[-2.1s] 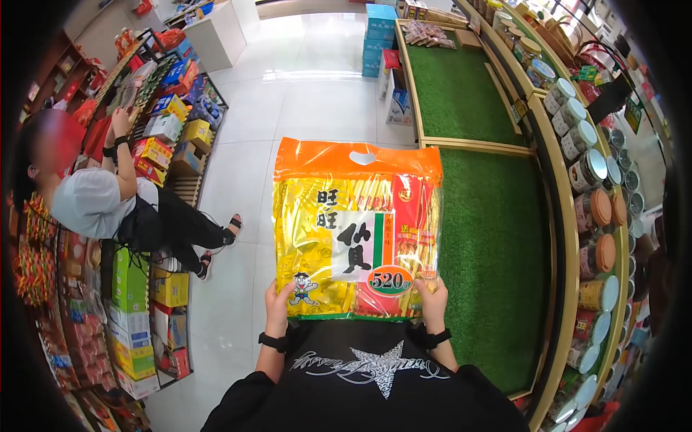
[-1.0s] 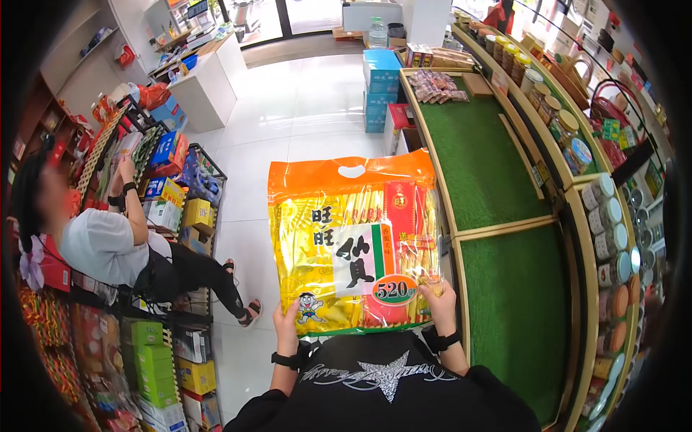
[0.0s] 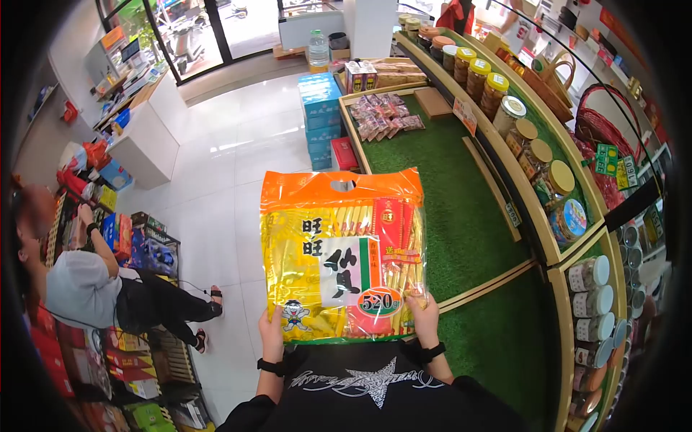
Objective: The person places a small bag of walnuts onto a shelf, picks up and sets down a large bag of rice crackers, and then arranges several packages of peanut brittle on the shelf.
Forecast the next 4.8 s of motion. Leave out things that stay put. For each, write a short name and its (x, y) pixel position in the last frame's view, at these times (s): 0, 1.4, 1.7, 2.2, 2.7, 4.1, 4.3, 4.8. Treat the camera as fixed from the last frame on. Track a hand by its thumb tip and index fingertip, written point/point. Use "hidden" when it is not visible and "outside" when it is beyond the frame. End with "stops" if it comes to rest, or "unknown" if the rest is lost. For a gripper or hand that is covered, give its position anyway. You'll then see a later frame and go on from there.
yellow rice cracker bag: (343, 257) (283, 158) (322, 126) (394, 138) (424, 146) (417, 166) (417, 169) (423, 161)
left hand: (278, 307)/(284, 304) (229, 196)/(236, 198) (262, 148)/(268, 152) (338, 127)/(340, 134) (380, 116)/(381, 123) (376, 155)/(375, 152) (371, 159)/(375, 152) (372, 163)/(376, 154)
right hand: (409, 298)/(411, 292) (342, 193)/(341, 199) (385, 168)/(374, 169) (434, 197)/(422, 197) (426, 200)/(423, 205) (396, 206)/(409, 219) (386, 214)/(398, 223) (385, 216)/(391, 226)

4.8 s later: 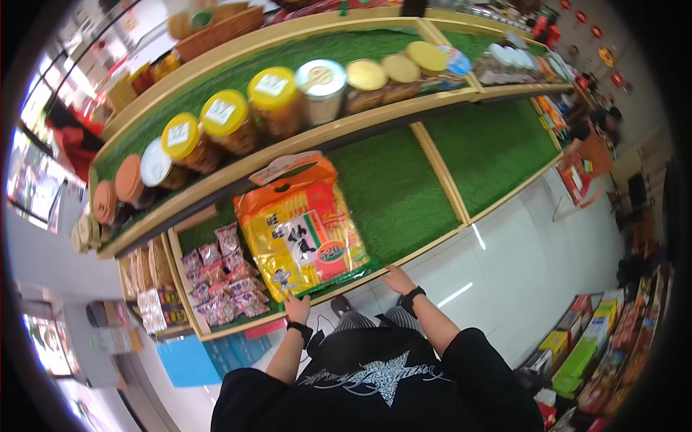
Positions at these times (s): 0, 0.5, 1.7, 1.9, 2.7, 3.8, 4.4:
yellow rice cracker bag: (302, 230) (375, 194) stops
left hand: (307, 296)/(287, 291) (393, 262)/(379, 253) (548, 212)/(547, 209) (552, 201)/(551, 200) (571, 185)/(569, 186) (586, 171)/(584, 169) (575, 137)/(573, 135)
right hand: (382, 275)/(387, 265) (502, 285)/(499, 282) (563, 297)/(561, 295) (572, 278)/(571, 277) (585, 241)/(583, 241) (600, 223)/(598, 224) (596, 182)/(594, 183)

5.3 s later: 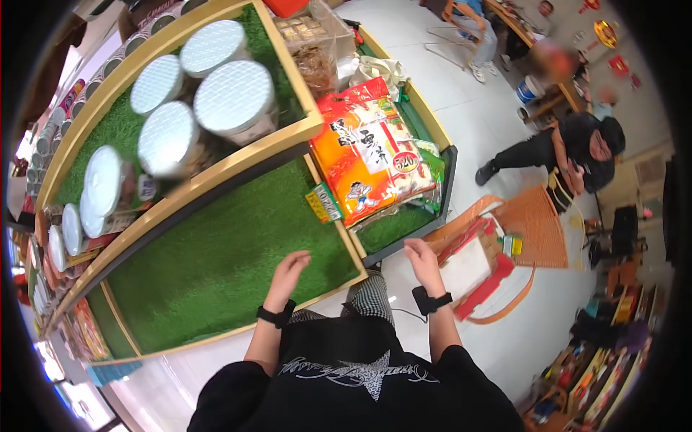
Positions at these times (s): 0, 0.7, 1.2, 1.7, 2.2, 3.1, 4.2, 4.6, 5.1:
orange-red rice cracker bag: (368, 151) (370, 151) (383, 184) (278, 348) outside outside outside outside (119, 407)
left hand: (302, 259)/(305, 251) (363, 197)/(346, 214) (373, 235)/(364, 239) (309, 411)/(302, 398) outside outside outside outside outside
right hand: (405, 248)/(405, 243) (419, 164)/(417, 171) (446, 195)/(441, 196) (356, 328)/(351, 322) (291, 428)/(286, 419) (190, 415)/(189, 409) outside/(165, 429) (153, 428)/(155, 423) (110, 393)/(112, 389)

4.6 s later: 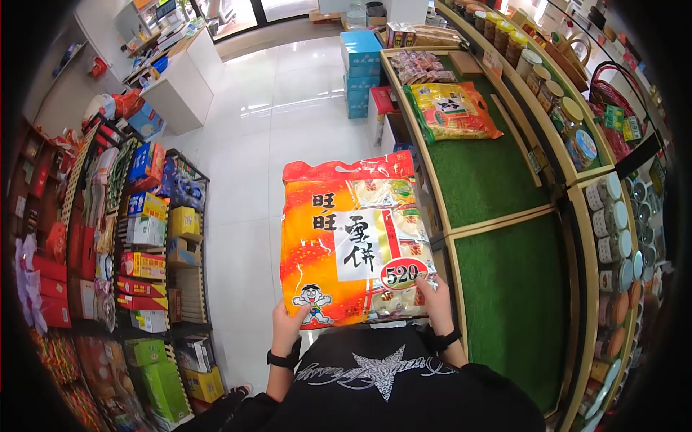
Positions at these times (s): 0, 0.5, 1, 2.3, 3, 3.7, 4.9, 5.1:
orange-red rice cracker bag: (355, 240) (418, 151) (464, 157) (478, 176) (531, 232) stops
left hand: (309, 306)/(304, 296) (377, 194)/(371, 187) (429, 148)/(425, 147) (443, 156)/(445, 153) (490, 197)/(492, 203) (453, 346)/(453, 356) (497, 415)/(492, 417) (497, 420)/(492, 421)
right hand: (419, 279)/(418, 277) (471, 188)/(467, 190) (490, 203)/(487, 207) (462, 208)/(469, 215) (455, 289)/(456, 289) (349, 365)/(351, 366) outside outside

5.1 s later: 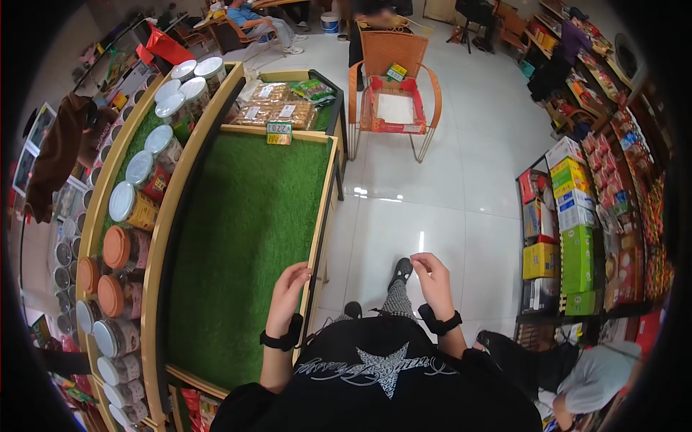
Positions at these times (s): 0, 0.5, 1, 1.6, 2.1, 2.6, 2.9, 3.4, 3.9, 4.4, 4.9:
clear pack of peanut brittle: (292, 113) (292, 113) (292, 113) (292, 113) (292, 113) (292, 113) (289, 120) (290, 104) (307, 116) (441, 196) (454, 255)
left hand: (304, 274)/(308, 264) (372, 190)/(370, 182) (385, 156)/(365, 150) (317, 91)/(300, 94) (286, 109)/(278, 116) (292, 99)/(292, 106) (301, 121)/(295, 135) (293, 106)/(301, 110) (347, 118)/(329, 139) (464, 163)/(466, 196) (473, 208)/(484, 239)
right hand: (417, 262)/(414, 259) (469, 186)/(465, 185) (470, 167)/(467, 167) (418, 97)/(417, 98) (357, 83)/(356, 84) (314, 82)/(313, 85) (310, 107)/(308, 109) (305, 91)/(307, 98) (327, 90)/(307, 98) (417, 155)/(404, 185) (417, 222)/(411, 255)

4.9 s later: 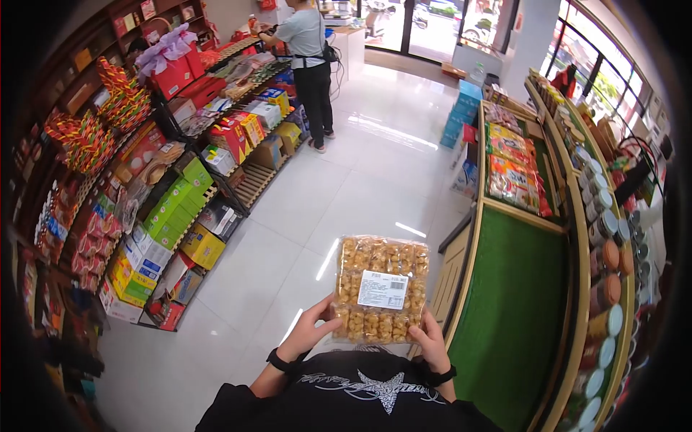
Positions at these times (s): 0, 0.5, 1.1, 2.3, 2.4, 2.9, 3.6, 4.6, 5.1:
clear pack of peanut brittle: (381, 289) (440, 263) (471, 225) (483, 140) (491, 142) (527, 162) (512, 215) (526, 238) (526, 238)
left hand: (343, 325)/(338, 292) (403, 295)/(397, 267) (436, 241)/(438, 223) (461, 146)/(459, 142) (469, 147)/(467, 144) (506, 159)/(506, 161) (505, 204)/(504, 206) (489, 240)/(492, 244) (467, 291)/(472, 305)
right hand: (410, 329)/(415, 303) (462, 302)/(466, 278) (488, 261)/(493, 248) (577, 130)/(610, 125) (578, 130)/(610, 127) (532, 183)/(539, 189) (499, 223)/(502, 234) (471, 267)/(472, 272) (391, 283)/(391, 289)

